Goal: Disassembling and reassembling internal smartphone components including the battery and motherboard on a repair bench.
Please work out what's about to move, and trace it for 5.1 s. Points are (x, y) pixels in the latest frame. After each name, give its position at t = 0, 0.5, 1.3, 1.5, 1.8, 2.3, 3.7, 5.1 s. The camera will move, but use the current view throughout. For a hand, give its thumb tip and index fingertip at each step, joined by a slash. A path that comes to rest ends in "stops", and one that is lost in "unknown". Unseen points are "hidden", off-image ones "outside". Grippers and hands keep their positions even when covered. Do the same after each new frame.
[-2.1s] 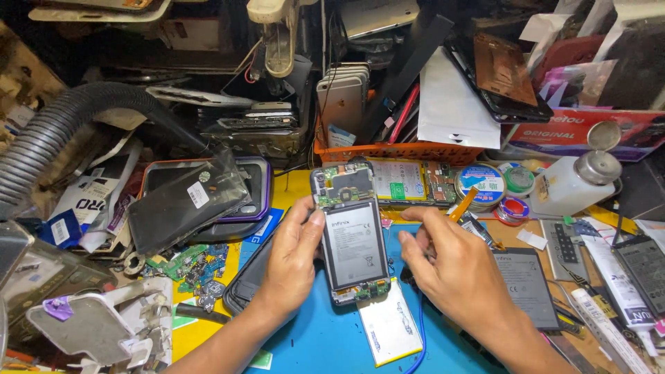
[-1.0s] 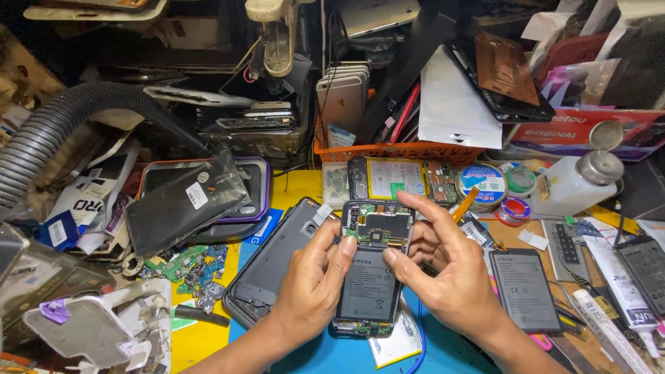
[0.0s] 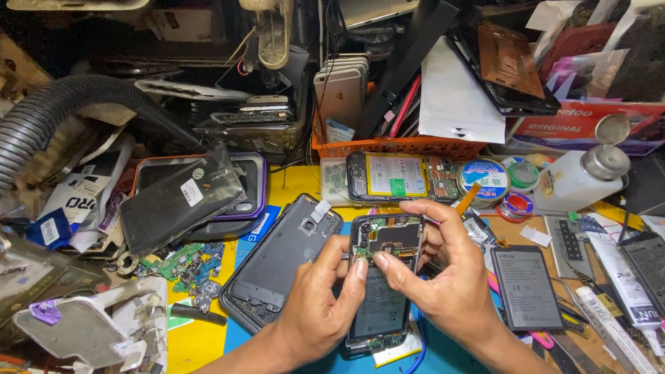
opened Infinix smartphone: (380, 283) (376, 269) (375, 270) (376, 269) (371, 263) (372, 249) (371, 255) (288, 219)
white battery with yellow edges: (398, 339) (398, 339) (398, 339) (398, 339) (398, 339) (398, 339) (398, 339) (404, 250)
left hand: (365, 268)/(375, 252) (353, 253)/(363, 244) (355, 253)/(365, 243) (356, 254)/(367, 241) (348, 244)/(361, 234) (338, 232)/(358, 206) (345, 248)/(359, 204) (243, 180)/(305, 175)
right hand: (381, 260)/(403, 208) (404, 248)/(406, 191) (402, 241)/(405, 199) (403, 241)/(409, 204) (406, 235)/(418, 181) (355, 293)/(379, 207) (363, 310)/(368, 215) (430, 260)/(400, 211)

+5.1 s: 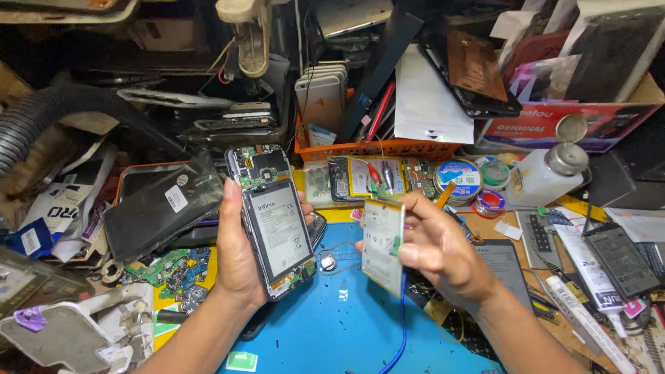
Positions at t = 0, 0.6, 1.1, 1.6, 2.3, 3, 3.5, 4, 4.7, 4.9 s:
opened Infinix smartphone: (272, 221) (289, 229) (318, 255) (313, 250) (289, 233) (320, 256) (320, 258) (317, 253) (279, 229) (282, 230)
white battery with yellow edges: (382, 246) (406, 204) (383, 224) (381, 219) (381, 222) (386, 221) (386, 221) (379, 216) (380, 247) (366, 251)
left hand: (227, 184)/(288, 179) (244, 190)/(312, 193) (281, 213)/(350, 226) (275, 206)/(344, 221) (246, 192)/(315, 190) (288, 210)/(355, 237) (289, 213)/(354, 238) (285, 208)/(349, 229) (228, 195)/(300, 185) (230, 194)/(313, 195)
right hand: (406, 255)/(380, 210) (436, 192)/(399, 171) (387, 219)/(373, 213) (378, 255)/(369, 202) (385, 226)/(374, 209) (366, 243)/(376, 225) (395, 219)/(388, 213) (392, 231)/(388, 220) (371, 253)/(377, 232) (378, 238)/(385, 216)

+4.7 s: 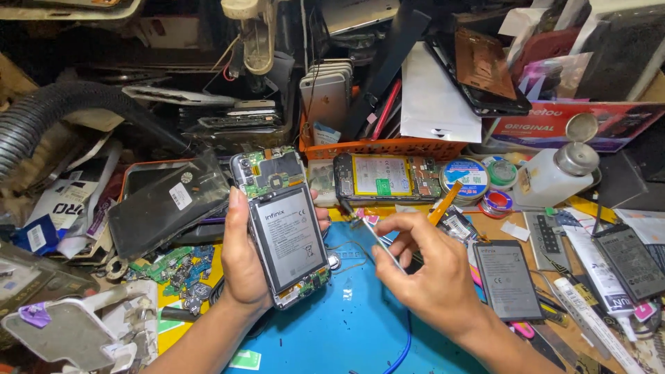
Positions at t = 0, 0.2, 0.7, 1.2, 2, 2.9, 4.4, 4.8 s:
opened Infinix smartphone: (283, 228) (285, 229) (316, 251) (331, 264) (310, 246) (302, 239) (355, 291) (355, 290)
white battery with yellow edges: (384, 247) (371, 251) (377, 230) (385, 250) (366, 238) (360, 279) hidden hidden
left hand: (232, 193)/(304, 184) (233, 193)/(317, 194) (280, 205)/(348, 221) (301, 220)/(361, 239) (270, 207)/(341, 217) (254, 197)/(340, 212) (345, 258)/(368, 244) (349, 264)/(367, 250)
right hand: (375, 253)/(381, 232) (382, 238)/(389, 215) (401, 219)/(408, 201) (386, 225)/(413, 211) (382, 236)/(378, 221) (370, 271)/(373, 252) (364, 256)/(374, 220) (364, 261)/(376, 223)

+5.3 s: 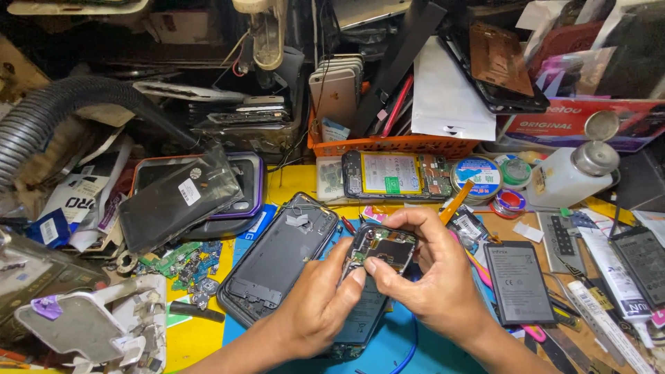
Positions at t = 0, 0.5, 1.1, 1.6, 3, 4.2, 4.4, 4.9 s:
left hand: (362, 270)/(372, 261) (360, 263)/(376, 247) (365, 270)/(374, 262) (364, 273)/(375, 263) (341, 244)/(397, 255) (358, 261)/(368, 233) (358, 263)/(367, 231) (361, 267)/(366, 234)
right hand: (372, 265)/(389, 225) (374, 262)/(385, 221) (374, 264)/(389, 226) (379, 266)/(387, 228) (366, 265)/(374, 219) (377, 258)/(390, 222) stops

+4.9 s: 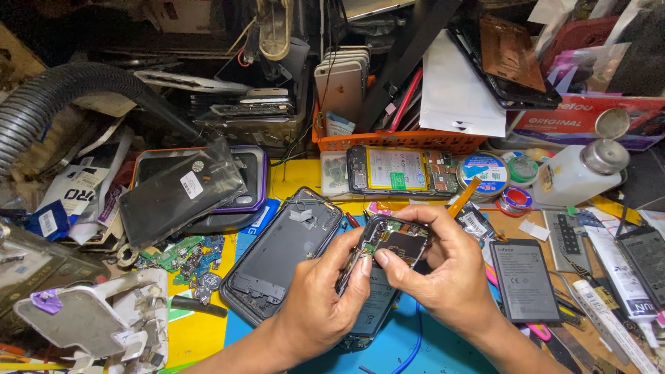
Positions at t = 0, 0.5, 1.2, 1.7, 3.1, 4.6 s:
opened Infinix smartphone: (378, 283) (381, 276) (327, 218) (285, 209) (284, 209) (325, 206)
blue USB cable: (421, 332) (421, 332) (421, 332) (383, 332) (370, 304) (386, 351)
left hand: (367, 264)/(371, 230) (365, 253)/(381, 230) (290, 195)/(359, 190) (238, 189)/(312, 179) (285, 224)/(302, 176) (360, 251)/(292, 183)
right hand: (383, 257)/(396, 219) (388, 249)/(401, 215) (394, 284)/(437, 289) (360, 289)/(358, 272) (345, 290)/(365, 293) (359, 274)/(368, 270)

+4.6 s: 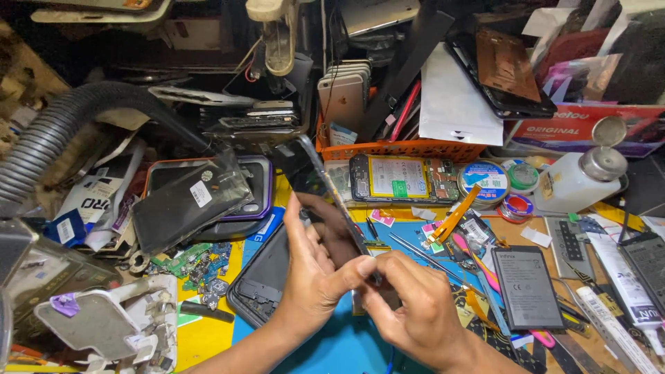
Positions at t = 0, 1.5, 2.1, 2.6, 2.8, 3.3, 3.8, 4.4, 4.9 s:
opened Infinix smartphone: (330, 216) (328, 214) (327, 213) (330, 213) (330, 214) (346, 214) (350, 216) (349, 215) (332, 213)
blue USB cable: (391, 358) hidden hidden hidden hidden (357, 349) hidden hidden hidden
left hand: (364, 259)/(299, 194) (372, 262)/(300, 181) (373, 261)/(302, 180) (376, 268)/(304, 184) (376, 269)/(304, 186) (383, 274)/(304, 181) (387, 275)/(305, 182) (386, 276)/(304, 182) (381, 262)/(299, 184)
right hand: (364, 282)/(372, 278) (340, 299)/(361, 303) (339, 301)/(361, 303) (346, 304)/(358, 308) (348, 303)/(365, 304) (353, 302)/(375, 302) (357, 303)/(379, 304) (359, 306)/(376, 302) (349, 302)/(359, 299)

